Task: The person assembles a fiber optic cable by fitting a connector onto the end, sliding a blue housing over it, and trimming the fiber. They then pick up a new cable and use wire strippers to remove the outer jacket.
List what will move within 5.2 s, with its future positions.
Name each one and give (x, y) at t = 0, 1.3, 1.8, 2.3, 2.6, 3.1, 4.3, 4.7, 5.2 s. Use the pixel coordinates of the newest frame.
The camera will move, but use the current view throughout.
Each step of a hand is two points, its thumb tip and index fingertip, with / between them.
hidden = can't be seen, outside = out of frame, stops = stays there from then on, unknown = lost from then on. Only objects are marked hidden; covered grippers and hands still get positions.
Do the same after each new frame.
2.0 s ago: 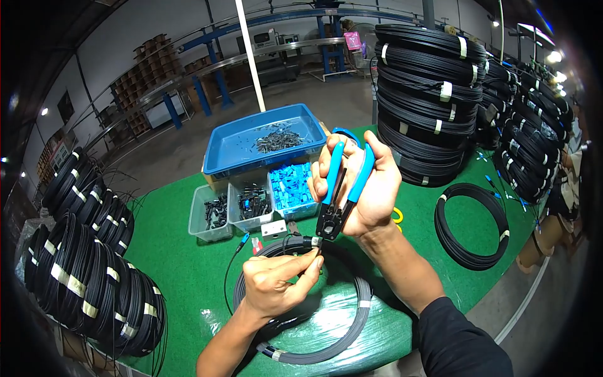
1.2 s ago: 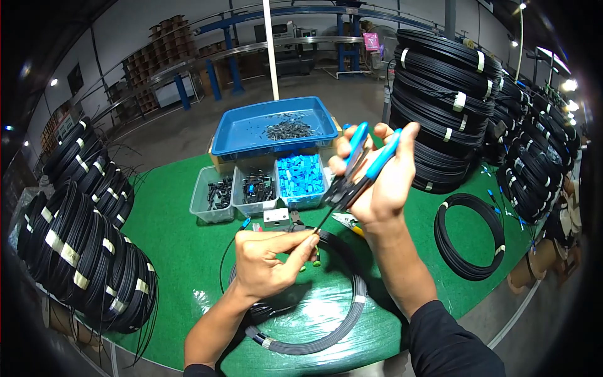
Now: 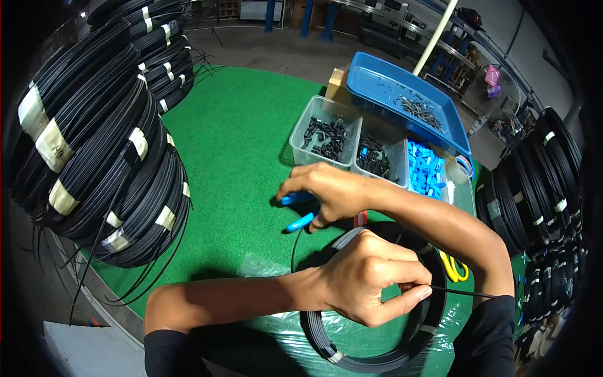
coiled black fiber optic cable: (400, 236) (473, 262) (474, 261) (479, 264) (477, 263) (485, 267) (481, 265) (453, 242) (415, 232)
left hand: (419, 290)/(423, 286) (458, 233)/(457, 231) (470, 240)/(468, 238) (475, 240)/(474, 233) (471, 235)/(468, 231) (479, 261)/(479, 256) (479, 240)/(479, 237) (474, 139)/(463, 140) (432, 106)/(427, 113)
right hand: (313, 229)/(281, 198) (511, 221)/(503, 224) (502, 214)/(493, 223) (513, 219)/(501, 227) (509, 230)/(505, 225) (495, 253)/(505, 244) (540, 224)/(541, 222) (489, 133)/(482, 125) (454, 107)/(456, 101)

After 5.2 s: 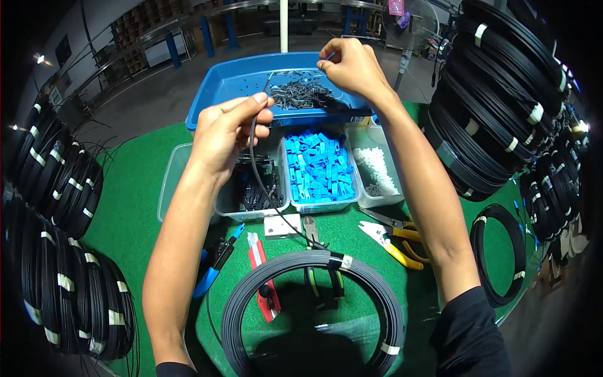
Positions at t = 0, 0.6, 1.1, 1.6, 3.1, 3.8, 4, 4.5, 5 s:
coiled black fiber optic cable: (311, 259) (353, 367) (347, 358) (356, 362) (353, 358) (359, 366) stops
left hand: (262, 95)/(269, 103) (326, 329)/(316, 313) (344, 318)/(343, 295) (326, 319)/(343, 318) (326, 323)/(335, 317) (312, 326)/(336, 325) (316, 328)/(337, 328) (308, 325)/(334, 330) (301, 317)/(321, 323)
right hand: (323, 66)/(325, 57) (362, 324)/(416, 209) (364, 304)/(412, 225) (377, 294)/(422, 237) (366, 284)/(395, 233) (359, 356)/(397, 365) (354, 361)/(390, 366) (348, 360)/(390, 357) (356, 370)/(392, 349)

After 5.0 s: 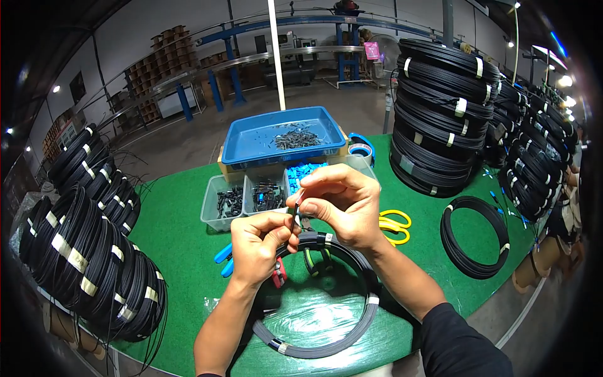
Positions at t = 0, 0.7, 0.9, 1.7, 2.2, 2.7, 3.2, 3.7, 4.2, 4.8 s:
left hand: (288, 226)/(297, 225) (297, 228)/(301, 222) (299, 223)/(303, 221) (294, 234)/(298, 233) (300, 232)/(298, 230) (294, 234)/(294, 232) (291, 225)/(289, 227) (283, 167)/(284, 165) (287, 144)/(287, 147) (292, 200)/(284, 196)
right hand: (300, 209)/(302, 184) (316, 208)/(312, 204) (321, 204)/(320, 202) (321, 221)/(318, 227) (320, 223)/(320, 229) (321, 218)/(318, 225) (321, 204)/(320, 209) (324, 135)/(325, 138) (311, 126)/(314, 123) (296, 183)/(293, 178)

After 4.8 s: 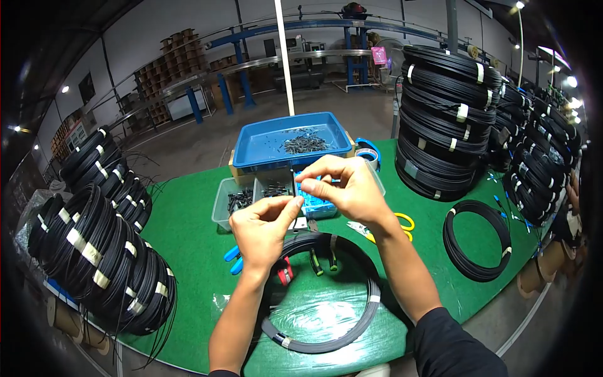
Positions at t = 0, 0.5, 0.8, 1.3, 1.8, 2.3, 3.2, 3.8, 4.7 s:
left hand: (298, 201)/(292, 197) (274, 215)/(259, 184) (290, 230)/(258, 175) (291, 241)/(262, 181) (306, 226)/(296, 199) (297, 225)/(303, 223) (304, 232)/(308, 230) (260, 207)/(243, 186) (247, 205)/(195, 157)
right hand: (302, 186)/(300, 181) (297, 209)/(299, 218) (290, 236)/(302, 244) (293, 247)/(306, 250) (306, 196)/(311, 194) (343, 202)/(343, 193) (318, 212)/(319, 202) (284, 223)/(278, 220) (319, 212)/(323, 217)

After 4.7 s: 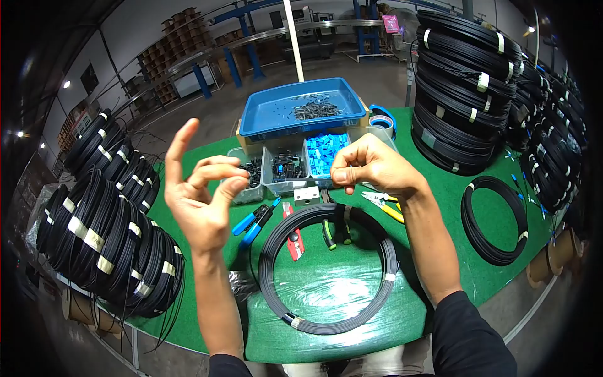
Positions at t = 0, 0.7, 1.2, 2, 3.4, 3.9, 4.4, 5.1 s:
yellow-handled fiber stripper: (383, 203) (383, 203) (383, 203) (383, 203) (383, 203) (388, 207) (384, 206) (345, 123)
coiled black fiber optic cable: (327, 212) (323, 215) (319, 215) (330, 214) (348, 208) (349, 207) (351, 205) (311, 213)
left hand: (249, 173)/(189, 124) (264, 173)/(214, 126) (274, 168)/(281, 162) (310, 192)/(320, 188) (310, 188)/(310, 181) (324, 200)/(322, 197) (327, 203)/(326, 196) (282, 172)/(288, 171)
right hand: (331, 181)/(336, 186) (311, 167)/(314, 169) (318, 154)/(321, 138) (319, 185)/(320, 170) (342, 152)/(343, 139) (387, 212)/(389, 196) (393, 213)/(389, 197) (369, 133)/(351, 125)

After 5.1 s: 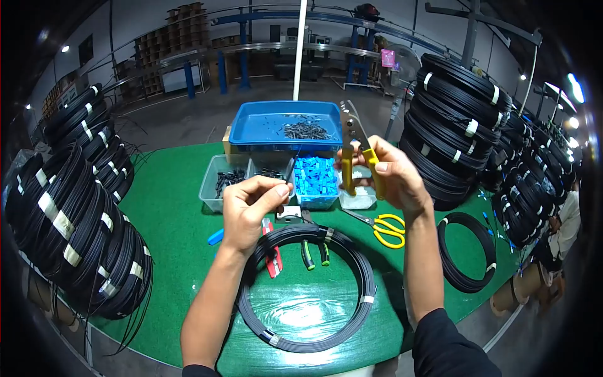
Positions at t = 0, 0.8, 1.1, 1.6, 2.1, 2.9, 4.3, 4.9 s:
yellow-handled fiber stripper: (357, 151) (336, 172) (340, 176) (336, 179) stops
left hand: (284, 188)/(289, 187) (291, 188)/(292, 189) (297, 192)/(297, 193) unknown
right hand: (377, 163)/(357, 153) (353, 165)/(325, 155) (354, 164)/(323, 169) (349, 168)/(322, 174) (345, 172)/(322, 181) (342, 175)/(322, 183) (337, 176)/(325, 189) (338, 176)/(327, 189)

